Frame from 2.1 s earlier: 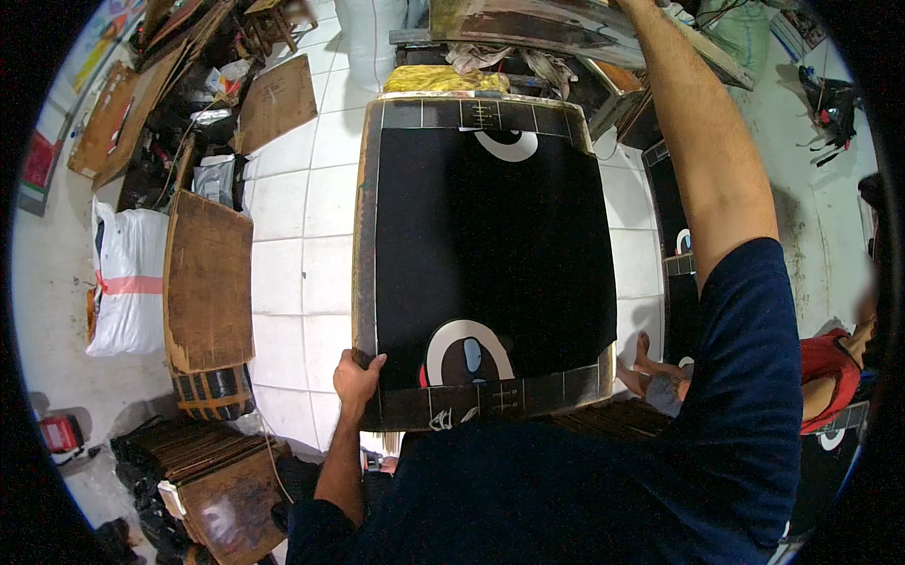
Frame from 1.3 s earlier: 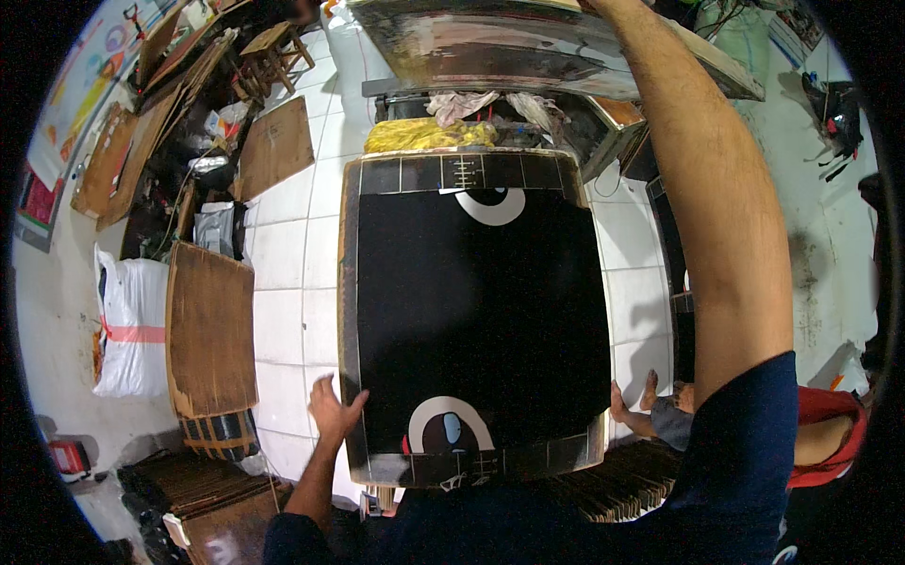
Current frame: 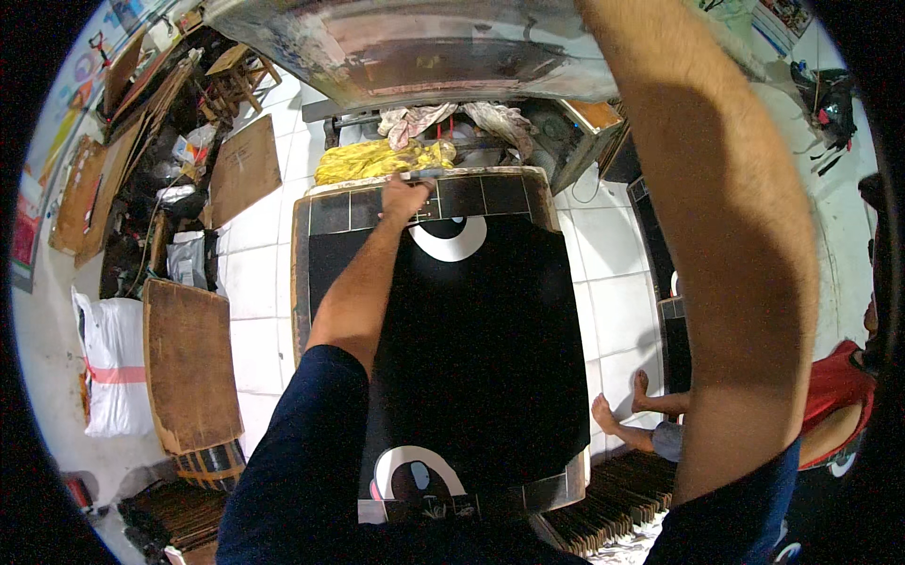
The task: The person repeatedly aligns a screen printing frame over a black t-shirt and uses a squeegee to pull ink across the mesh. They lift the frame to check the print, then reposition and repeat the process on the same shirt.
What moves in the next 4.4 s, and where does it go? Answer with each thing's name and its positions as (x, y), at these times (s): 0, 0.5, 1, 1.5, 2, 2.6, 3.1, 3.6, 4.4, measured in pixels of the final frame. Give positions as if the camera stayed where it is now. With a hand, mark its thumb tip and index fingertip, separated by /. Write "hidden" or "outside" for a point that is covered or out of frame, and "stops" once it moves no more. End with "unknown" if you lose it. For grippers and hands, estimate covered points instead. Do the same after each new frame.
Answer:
screen printing frame: (445, 42) (477, 202) (479, 261) (477, 261) (474, 262) (480, 263) (479, 263) (485, 262) (467, 234)
wooden squeegee: hidden (445, 103) (462, 232) (464, 247) (457, 207) (464, 265) (464, 240) (453, 227) (479, 169)
board with black printed shirt: (452, 346) (438, 391) stops
left hand: (434, 183)/(399, 170) (302, 304)/(330, 264) (377, 378)/(367, 379) (426, 381)/(364, 352) (422, 382)/(365, 352) (418, 375)/(361, 344) (414, 379)/(359, 346) (409, 379)/(356, 346) (370, 327)/(283, 279)
right hand: outside (491, 131)/(490, 99) (471, 245)/(461, 222) (470, 259)/(461, 232) (463, 219)/(454, 196) (471, 268)/(463, 251) (466, 253)/(460, 229) (454, 237)/(453, 218) (529, 201)/(520, 165)

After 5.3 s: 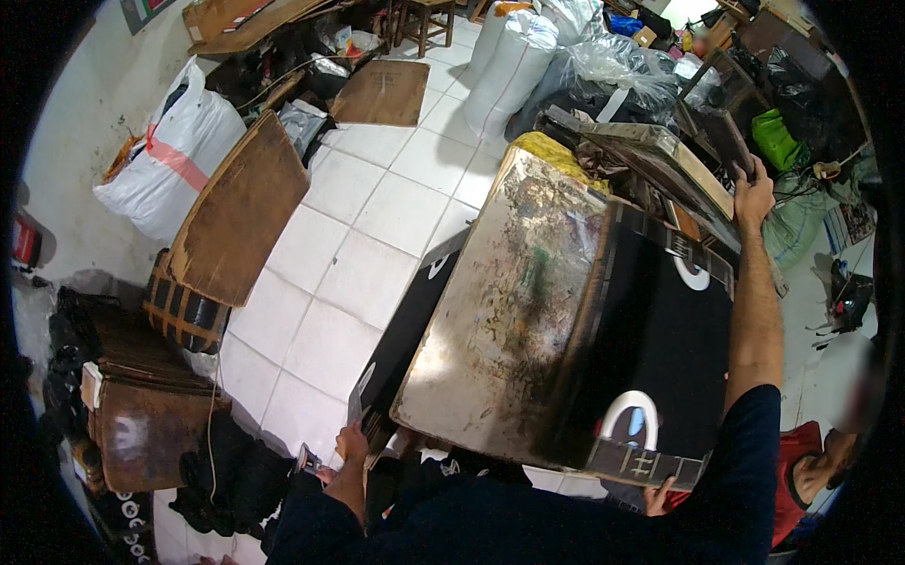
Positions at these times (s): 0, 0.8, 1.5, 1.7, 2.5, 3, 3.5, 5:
screen printing frame: (672, 172) (666, 169) (689, 179) (693, 177) (693, 180) (689, 187) (697, 185) (701, 186)
wooden squeegee: (730, 144) (729, 141) (719, 118) (718, 112) (728, 126) (739, 157) hidden hidden
board with black printed shirt: (403, 332) (405, 262) (489, 301) (505, 299) (509, 291) (562, 341) (534, 344) (536, 326)
left hand: (358, 422)/(353, 422) (358, 328)/(355, 322) (509, 416)/(530, 396) (566, 459)/(584, 438) (337, 356)/(345, 378) (403, 377)/(401, 396) (405, 413)/(375, 405) (408, 382)/(377, 363)
right hand: (740, 168)/(751, 152) (735, 160)/(747, 149) (729, 136)/(737, 125) (726, 132)/(736, 121) (730, 142)/(743, 131) (733, 158)/(744, 150) (732, 152)/(742, 146) (737, 145)/(749, 137)

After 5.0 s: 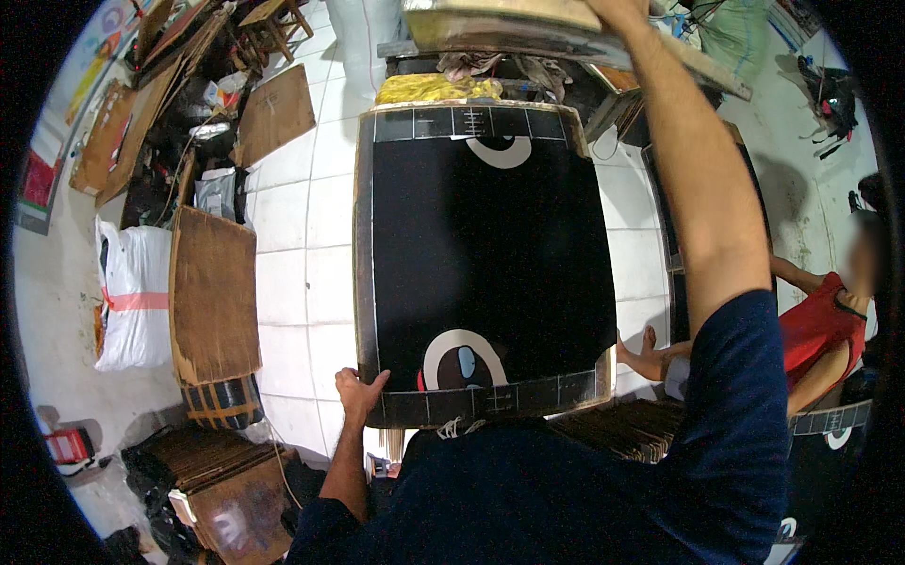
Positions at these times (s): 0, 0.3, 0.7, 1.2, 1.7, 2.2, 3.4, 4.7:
screen printing frame: (559, 35) (550, 130) (532, 168) (525, 173) (523, 170) (525, 171) (528, 173) (546, 47)
wooden squeegee: hidden (544, 99) (521, 156) (505, 132) (504, 121) (510, 177) (504, 156) outside
left hand: (387, 373)/(355, 369) (400, 212)/(418, 202) (436, 254)/(417, 262) unknown
right hand: outside (566, 113)/(564, 95) (526, 166)/(519, 148) (510, 146)/(506, 125) (508, 134)/(503, 113) (520, 195)/(516, 172) (504, 162)/(502, 143) outside

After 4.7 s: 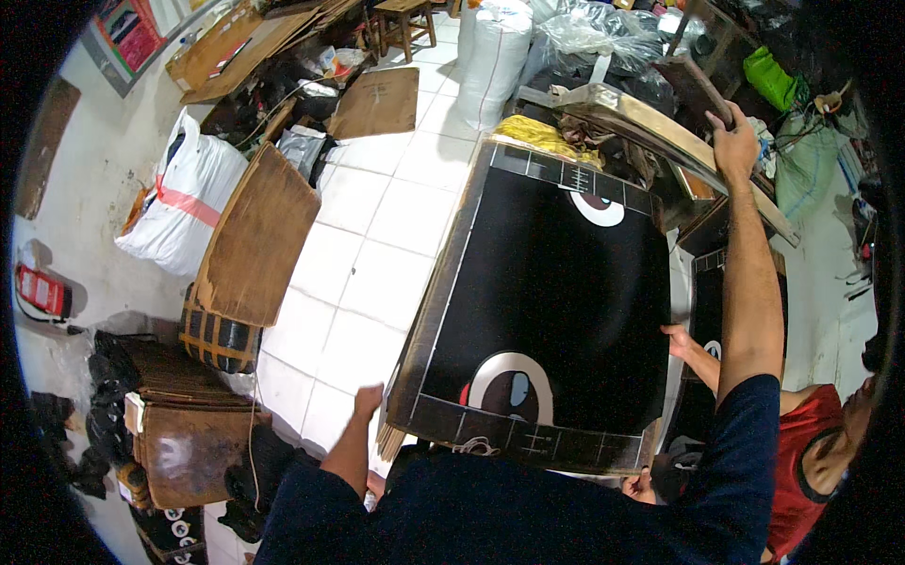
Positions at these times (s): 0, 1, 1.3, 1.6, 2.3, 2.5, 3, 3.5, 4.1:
screen printing frame: (665, 141) (646, 134) (652, 128) (670, 137) (680, 143) (681, 144) (673, 139) (681, 142) (681, 140)
wooden squeegee: (701, 93) (709, 87) (707, 81) (690, 78) (677, 65) (680, 70) (705, 85) (719, 116) hidden
board with black printed shirt: hidden (416, 338) (406, 277) (397, 291) (505, 293) (505, 288) (540, 296) (536, 323) (541, 320)
left hand: (383, 381)/(379, 392) (368, 424)/(367, 422) (363, 341)/(362, 342) (355, 281)/(349, 276) (559, 424)/(561, 393) (387, 343)/(367, 342) (385, 365)/(391, 386) (407, 399)/(385, 389) (417, 386)/(390, 375)
right hand: (710, 113)/(720, 101) (720, 106)/(734, 96) (719, 98)/(732, 87) (707, 97)/(715, 86) (694, 90)/(703, 73) (696, 93)/(707, 78) (710, 100)/(723, 87) (712, 110)/(722, 101) (715, 93)/(725, 83)

